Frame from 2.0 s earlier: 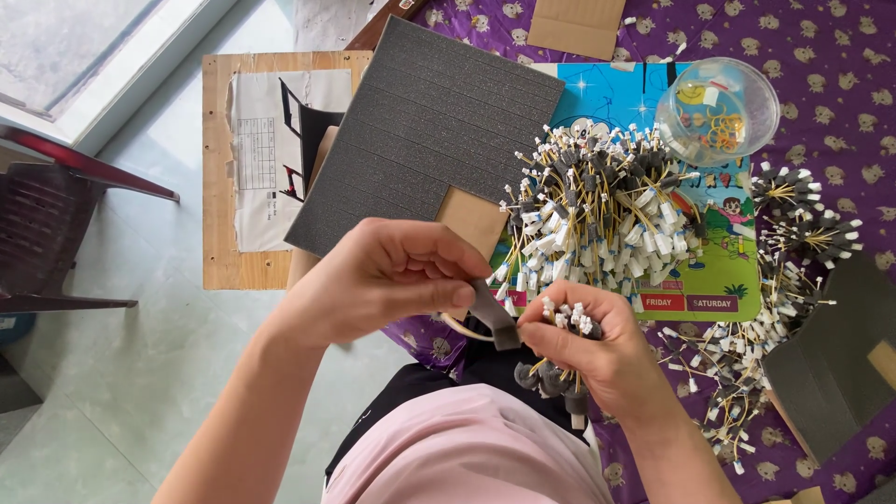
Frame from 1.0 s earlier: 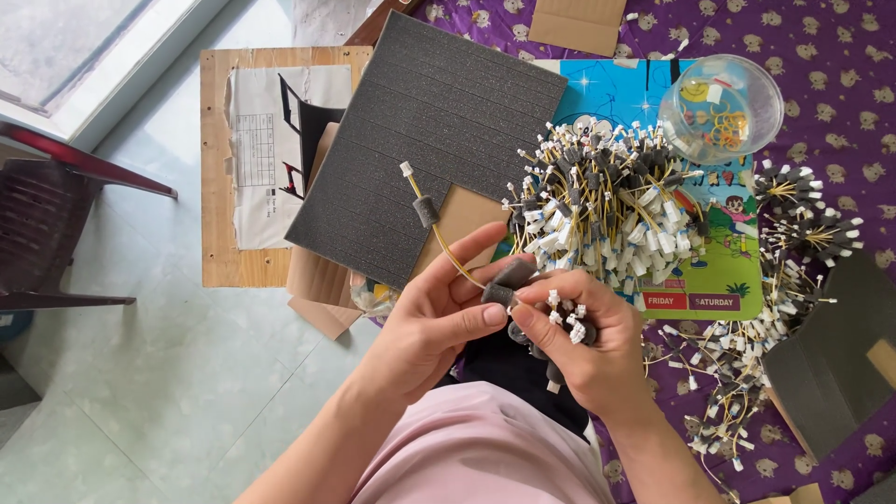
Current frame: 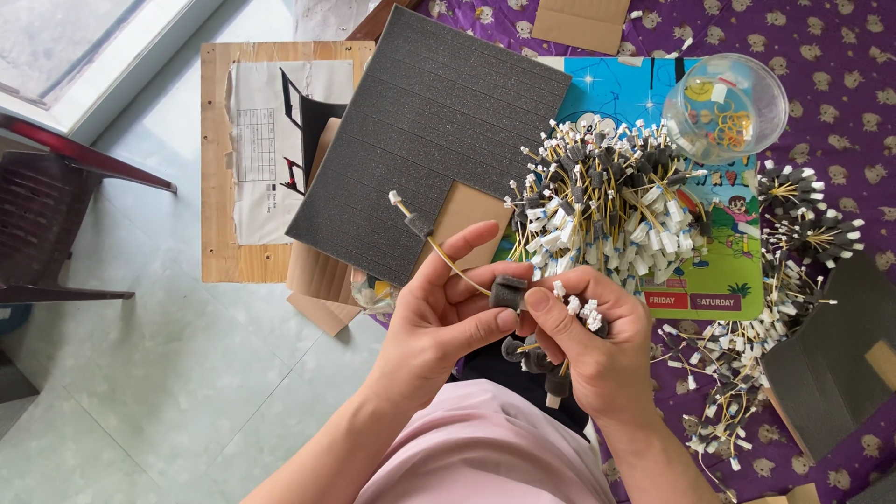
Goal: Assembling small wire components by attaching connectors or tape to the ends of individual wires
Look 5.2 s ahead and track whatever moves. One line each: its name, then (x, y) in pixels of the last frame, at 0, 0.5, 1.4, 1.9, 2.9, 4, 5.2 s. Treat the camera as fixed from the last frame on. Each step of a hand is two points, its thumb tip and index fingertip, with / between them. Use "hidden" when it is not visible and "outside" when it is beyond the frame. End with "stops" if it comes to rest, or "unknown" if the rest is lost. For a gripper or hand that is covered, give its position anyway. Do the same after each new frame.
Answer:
bunch of foam-wrapped wires: (563, 340) (552, 348) (539, 309) (528, 282) (572, 300) (565, 329) (563, 325)
yellow wire with white connectors: (451, 262) (419, 279) hidden hidden hidden hidden hidden
gray foam strip: (508, 293) (487, 301) hidden hidden hidden hidden hidden
gray foam strip: hidden hidden hidden hidden (413, 193) (481, 297) (509, 271)
yellow wire with white connectors: hidden hidden hidden hidden hidden (545, 239) (474, 228)
left hand: (509, 322)/(494, 231) (499, 307)/(485, 284) (545, 331)/(518, 350) (497, 214)/(498, 197) (396, 182)/(375, 137) (479, 306)/(459, 315) (502, 273)/(484, 313)
right hand: (534, 296)/(536, 307) (525, 292)/(533, 305) (577, 293)/(559, 222) (513, 249)/(505, 233) (566, 263)/(565, 270) (525, 289)/(522, 294) (520, 292)/(538, 280)

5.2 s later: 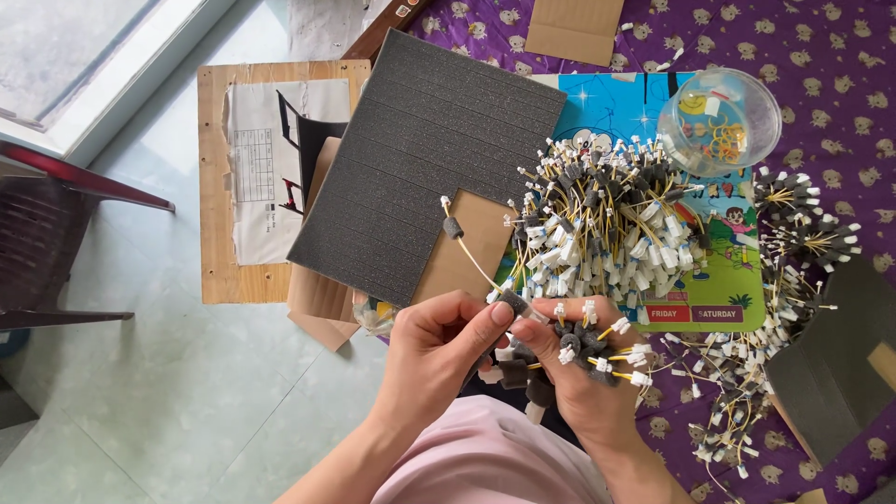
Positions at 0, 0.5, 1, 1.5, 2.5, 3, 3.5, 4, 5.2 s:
bunch of foam-wrapped wires: (567, 357) (568, 359) (557, 377) (573, 353) (585, 356) (591, 354) (576, 366) (580, 366) (579, 331)
gray foam strip: (511, 304) (506, 303) (502, 316) (512, 306) (516, 320) (535, 299) (512, 309) (508, 332) hidden
yellow wire with white connectors: (475, 262) (474, 263) (477, 261) (486, 261) (486, 261) (485, 261) (444, 291) (441, 328) hidden
left hand: (505, 309)/(487, 349) (502, 314)/(494, 348) (501, 309)/(487, 344) (512, 329)/(516, 302) (511, 338)/(515, 282) (504, 355)/(540, 323) (511, 348)/(513, 276) (497, 352)/(498, 286) (542, 341)/(533, 337)
right hand: (523, 324)/(540, 310) (525, 319)/(540, 311) (513, 341)/(529, 332) (546, 309)/(548, 317) (540, 315)/(556, 328) (563, 308)/(564, 311) (529, 339)/(534, 329) (528, 336)/(537, 325) (576, 281)/(546, 270)

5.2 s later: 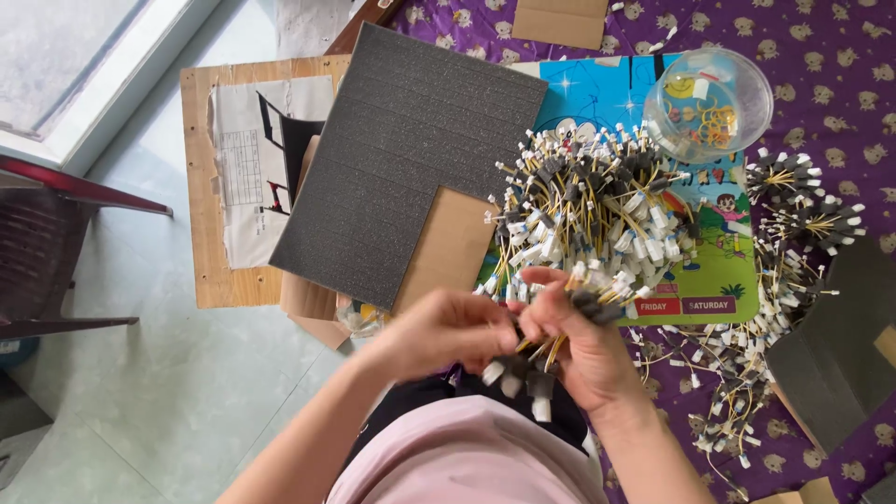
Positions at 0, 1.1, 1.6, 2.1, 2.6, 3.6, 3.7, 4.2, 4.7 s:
bunch of foam-wrapped wires: (556, 336) (554, 345) (601, 344) (615, 328) (568, 364) (558, 368) (560, 372) (563, 379) (557, 384)
gray foam strip: hidden (376, 176) (405, 260) (408, 279) (459, 315) (484, 313) (491, 315) (474, 311) (465, 304)
yellow wire with white connectors: hidden hidden hidden hidden (550, 264) (463, 256) (463, 259) (449, 269) (425, 269)
left hand: (516, 347)/(511, 343) (345, 164)/(312, 119) (376, 243)/(342, 196) (388, 267)/(354, 214) (490, 357)/(476, 257) (482, 333)/(462, 349) (493, 330)/(465, 354) (477, 332)/(452, 342) (495, 325)/(444, 331)
right hand: (549, 286)/(523, 273) (518, 307)/(528, 302) (568, 312)/(603, 316) (602, 282)/(603, 298) (536, 310)/(526, 321) (518, 327)/(522, 306) (517, 335)/(526, 314) (514, 340)/(515, 323) (509, 344)/(497, 334)

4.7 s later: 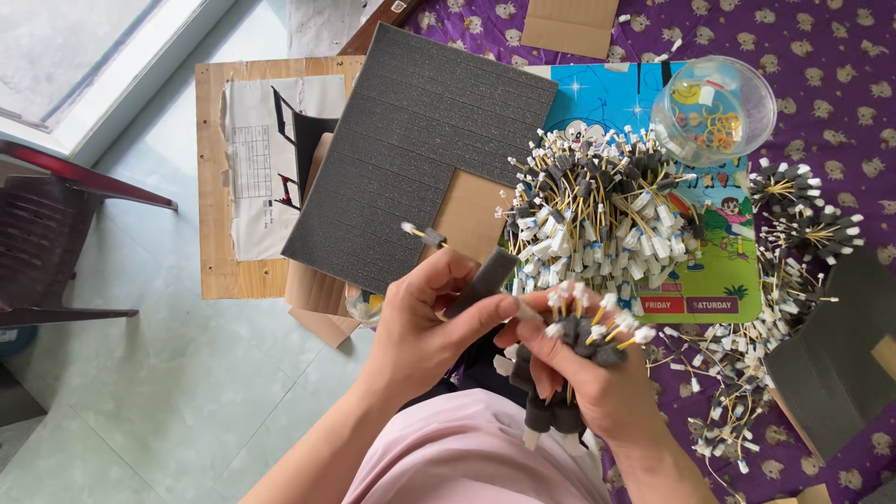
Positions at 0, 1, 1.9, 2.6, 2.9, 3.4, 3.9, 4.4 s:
bunch of foam-wrapped wires: (571, 361) (553, 369) (583, 368) (597, 344) (591, 353) (581, 359) (578, 359) (570, 363)
gray foam strip: (483, 283) (488, 303) (483, 311) (530, 305) (525, 293) (505, 316) (506, 314) (499, 331)
yellow wire with white connectors: (445, 248) (449, 261) (450, 365) (472, 273) (454, 268) (433, 310) (433, 317) (429, 351)
left hand: (513, 302)/(462, 308) (506, 303)/(477, 327) (445, 268)/(458, 251) (520, 362)/(530, 352) (518, 351)/(529, 325) (496, 347)/(499, 264) (496, 345)/(498, 278) (501, 359)/(501, 307)
right hand: (525, 322)/(512, 314) (515, 370)/(508, 319) (526, 346)/(526, 346) (563, 294)/(555, 294) (560, 313)/(557, 306) (526, 336)/(533, 324) (529, 327)/(532, 317) (523, 312)/(522, 348)

